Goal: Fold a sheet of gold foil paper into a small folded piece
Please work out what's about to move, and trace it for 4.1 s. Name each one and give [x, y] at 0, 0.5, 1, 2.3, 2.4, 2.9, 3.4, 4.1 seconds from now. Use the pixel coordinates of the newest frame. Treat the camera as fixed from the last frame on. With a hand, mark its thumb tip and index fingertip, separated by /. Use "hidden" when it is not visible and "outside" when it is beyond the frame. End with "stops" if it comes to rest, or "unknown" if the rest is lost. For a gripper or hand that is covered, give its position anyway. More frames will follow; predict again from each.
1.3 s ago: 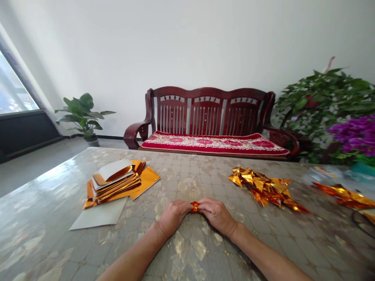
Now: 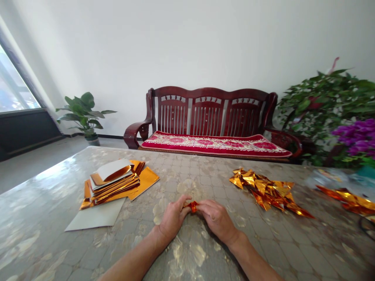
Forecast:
left hand: [191, 207]/[194, 203] [192, 207]/[193, 213] [193, 207]/[193, 213] [194, 209]/[195, 213] [193, 207]/[195, 210] [191, 207]/[193, 199] [188, 210]/[197, 211] [192, 209]/[192, 214]
right hand: [200, 209]/[193, 209] [203, 207]/[195, 202] [201, 207]/[193, 205] [200, 208]/[193, 205] [201, 208]/[195, 200] [206, 209]/[196, 208] [206, 207]/[198, 209] [204, 209]/[196, 211]

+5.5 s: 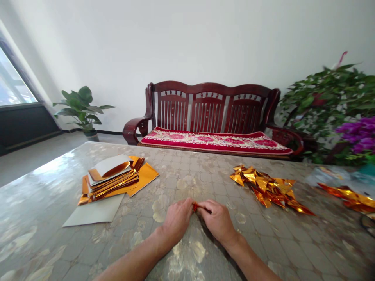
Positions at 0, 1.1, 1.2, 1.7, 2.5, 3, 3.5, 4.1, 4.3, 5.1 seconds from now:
small folded gold foil piece: [195, 207] [195, 203] [197, 202] [195, 204] [198, 203] [198, 202] [196, 199] [196, 201] [197, 199] [199, 202]
left hand: [191, 205]/[192, 211] [192, 203]/[194, 206] [191, 201]/[194, 201] [193, 205]/[196, 202] [186, 205]/[195, 205] [190, 204]/[195, 204] [186, 200]/[188, 197] [187, 200]/[187, 203] [186, 199]/[185, 203] [195, 208]/[199, 208]
right hand: [200, 208]/[194, 207] [202, 205]/[196, 199] [204, 205]/[199, 194] [203, 203]/[198, 206] [207, 203]/[203, 207] [208, 202]/[202, 203] [208, 202]/[202, 196] [208, 201]/[206, 204] [210, 200]/[207, 202] [204, 201]/[201, 201]

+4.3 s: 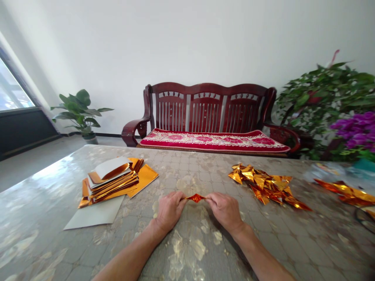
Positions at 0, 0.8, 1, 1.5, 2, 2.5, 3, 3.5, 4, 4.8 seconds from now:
left hand: [185, 199]/[185, 202] [194, 207]/[199, 207] [195, 208]/[201, 210] [196, 207]/[201, 208] [194, 205]/[198, 207] [193, 200]/[194, 201] [189, 194]/[185, 196] [189, 196]/[185, 197] [191, 197]/[187, 197] [190, 196]/[186, 194]
right hand: [209, 199]/[206, 201] [203, 200]/[200, 199] [202, 200]/[199, 201] [202, 200]/[199, 201] [204, 202]/[202, 204] [205, 201]/[203, 201] [210, 202]/[201, 197] [206, 201]/[203, 205] [210, 201]/[202, 201] [209, 199]/[203, 198]

